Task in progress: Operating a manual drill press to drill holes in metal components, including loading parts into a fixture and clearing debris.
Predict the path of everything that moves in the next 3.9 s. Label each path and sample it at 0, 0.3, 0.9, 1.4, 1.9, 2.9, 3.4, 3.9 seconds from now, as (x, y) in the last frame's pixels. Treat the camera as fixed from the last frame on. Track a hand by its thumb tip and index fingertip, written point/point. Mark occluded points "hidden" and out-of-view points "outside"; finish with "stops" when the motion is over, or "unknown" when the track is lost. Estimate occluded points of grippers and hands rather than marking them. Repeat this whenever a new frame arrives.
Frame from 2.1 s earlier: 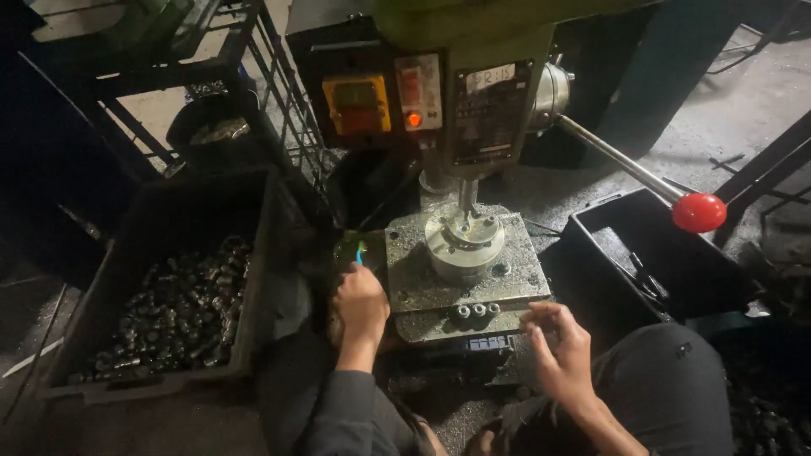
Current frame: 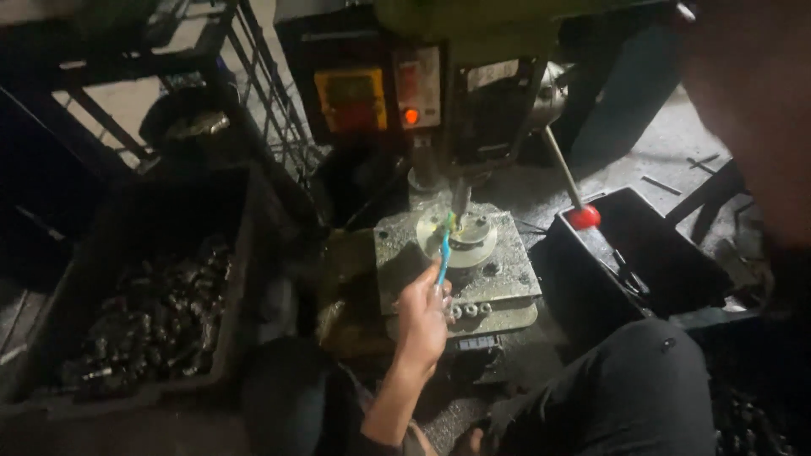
blue toothbrush: (445, 253) (442, 257) (351, 253) (352, 254) (347, 260) (348, 264) (350, 262) hidden
drill press feed handle with red knob: hidden (624, 124) (605, 170) (553, 167) stops
left hand: (436, 288)/(441, 259) (431, 285)/(434, 254) (350, 293)/(344, 259) (354, 298)/(344, 262) (348, 285)/(343, 270) (354, 276)/(326, 264) (358, 278)/(328, 266) (347, 268)/(325, 254)

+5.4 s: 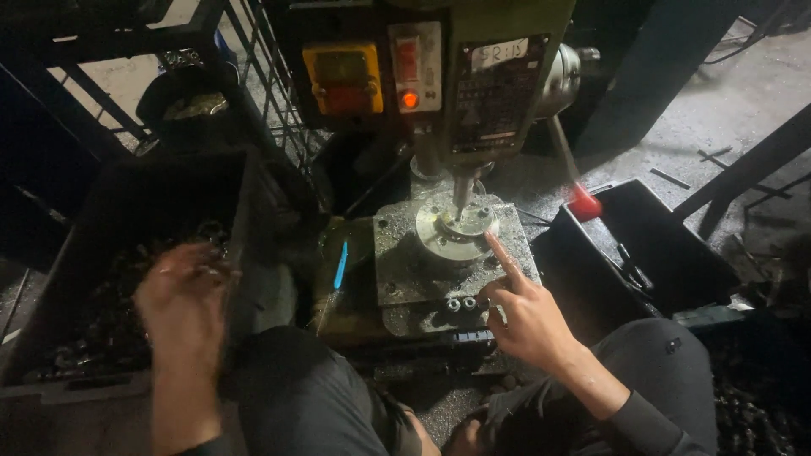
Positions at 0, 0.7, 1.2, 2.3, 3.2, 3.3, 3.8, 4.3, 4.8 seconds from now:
small metal component: hidden hidden hidden (442, 230) (422, 239) (459, 272) hidden hidden hidden
small metal component: (213, 269) (384, 292) (392, 289) hidden hidden hidden hidden (428, 264) (451, 214)
left hand: (194, 264)/(205, 257) (370, 303)/(393, 287) (384, 303)/(401, 276) (428, 240)/(452, 224) (445, 246)/(437, 238) (478, 269)/(475, 258) (781, 408)/(804, 354) (436, 272)/(450, 247) (471, 225)/(450, 198)
right hand: (495, 314)/(485, 311) (493, 294)/(488, 266) (471, 243)/(479, 197) (483, 303)/(493, 267) (502, 286)/(505, 237) (495, 275)/(488, 215) (501, 287)/(498, 248) (485, 225)/(507, 189) (500, 254)/(500, 232)

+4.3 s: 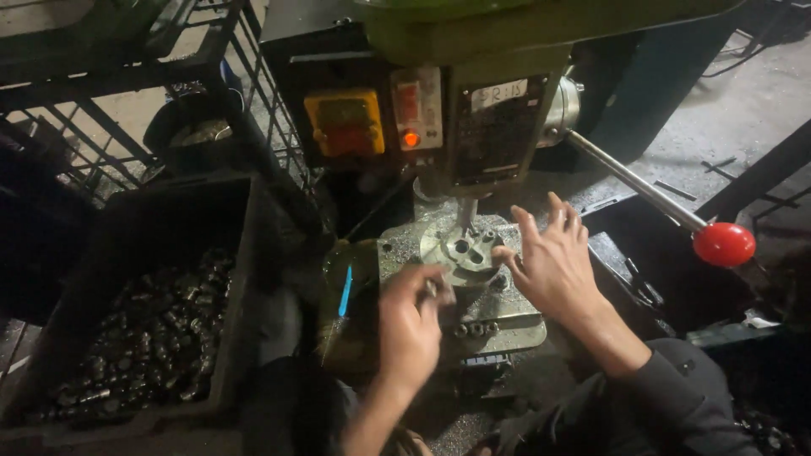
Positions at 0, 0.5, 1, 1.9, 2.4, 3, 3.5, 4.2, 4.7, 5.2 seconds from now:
blue toothbrush: (345, 291) (345, 291) (345, 291) (345, 291) (345, 291) hidden hidden (345, 261) (390, 261) (444, 267)
drill press feed handle with red knob: (641, 185) (641, 185) (641, 185) (641, 185) (641, 185) (641, 185) (641, 185) (641, 185) (642, 176) (569, 175)
small metal component: (433, 289) (455, 236) (462, 239) (460, 236) hidden hidden hidden hidden hidden hidden
left hand: (442, 297)/(455, 271) (475, 247)/(453, 220) (478, 247)/(457, 215) (459, 244)/(463, 217) (437, 237)/(428, 215) (377, 262)/(368, 245) (360, 288)/(337, 267) (351, 296)/(339, 274) (387, 310)/(387, 265) (439, 303)/(440, 270)
right hand: (490, 248)/(511, 210) (507, 277)/(505, 253) (507, 276)/(506, 256) (505, 275)/(508, 254) (490, 252)/(505, 237) (485, 253)/(507, 228) (501, 235)/(515, 224) (584, 231)/(597, 214) (720, 3)/outside outside

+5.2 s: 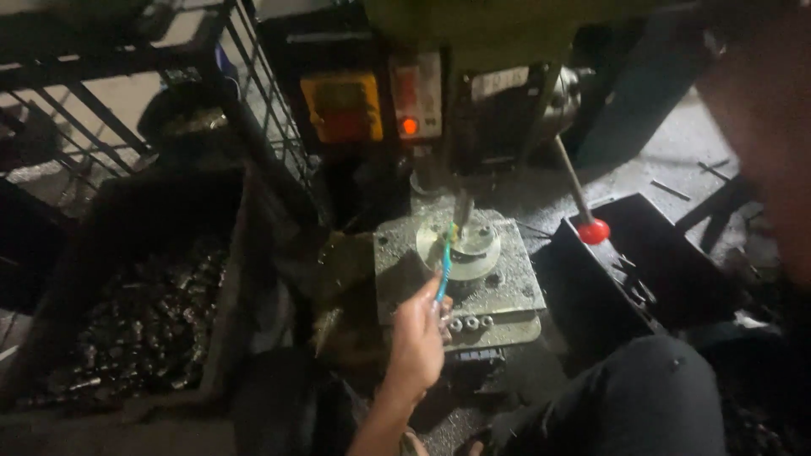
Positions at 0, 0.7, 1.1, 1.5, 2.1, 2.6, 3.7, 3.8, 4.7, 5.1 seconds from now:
blue toothbrush: (445, 269) (346, 265) (350, 270) (352, 271) (351, 268) (351, 274) (348, 281) stops
drill press feed handle with red knob: (573, 180) (645, 168) (644, 170) (641, 176) (646, 183) stops
left hand: (439, 305)/(441, 271) (348, 304)/(331, 263) (344, 303)/(332, 268) (344, 307)/(329, 268) (342, 300)/(334, 264) (350, 290)/(317, 272) (177, 322)/(174, 327) (178, 323)/(169, 328) (172, 325)/(172, 332) (171, 304)/(155, 282)
right hand: outside (709, 275)/(737, 221) (715, 272)/(722, 228) (682, 274)/(705, 240) (561, 300)/(571, 256) (510, 333)/(492, 317) (510, 314)/(498, 323) (511, 321)/(502, 332) (506, 329)/(496, 337) (509, 330)/(494, 335)

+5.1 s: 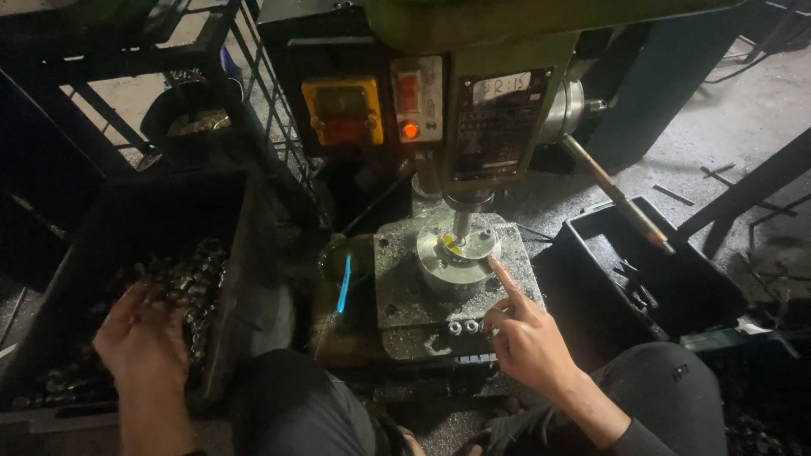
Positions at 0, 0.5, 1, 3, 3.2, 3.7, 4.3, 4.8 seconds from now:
small metal component: (160, 304) (262, 281) (381, 329) hidden hidden hidden hidden (412, 299)
left hand: (166, 305)/(150, 283) (273, 276)/(270, 272) (386, 321)/(391, 315) (427, 266)/(448, 270) (458, 250)/(455, 237) (464, 243)/(452, 236) (643, 390)/(658, 343) (414, 314)/(421, 277)
right hand: (507, 332)/(492, 337) (506, 333)/(492, 336) (507, 335)/(490, 334) (510, 324)/(505, 293) (493, 323)/(512, 295) (515, 316)/(516, 296) (572, 409)/(553, 377) (491, 241)/(503, 201)

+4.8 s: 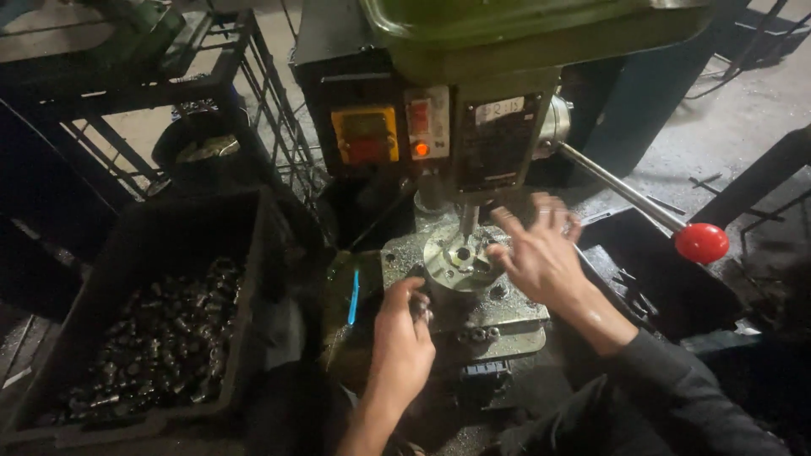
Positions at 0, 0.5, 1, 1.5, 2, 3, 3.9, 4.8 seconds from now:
small metal component: (417, 304) (442, 245) (447, 244) (460, 241) (463, 245) (459, 243) (398, 280) (402, 279)
left hand: (419, 318)/(425, 282) (450, 256)/(446, 214) (458, 253)/(442, 209) (471, 252)/(467, 223) (471, 259)/(464, 221) (465, 261)/(455, 208) (397, 283)/(372, 247) (406, 295)/(375, 247)
right hand: (489, 248)/(498, 211) (488, 291)/(484, 262) (496, 272)/(517, 236) (514, 283)/(514, 259) (518, 285)/(515, 264) (487, 320)/(508, 301) (461, 287)/(462, 260) (465, 281)/(466, 263)

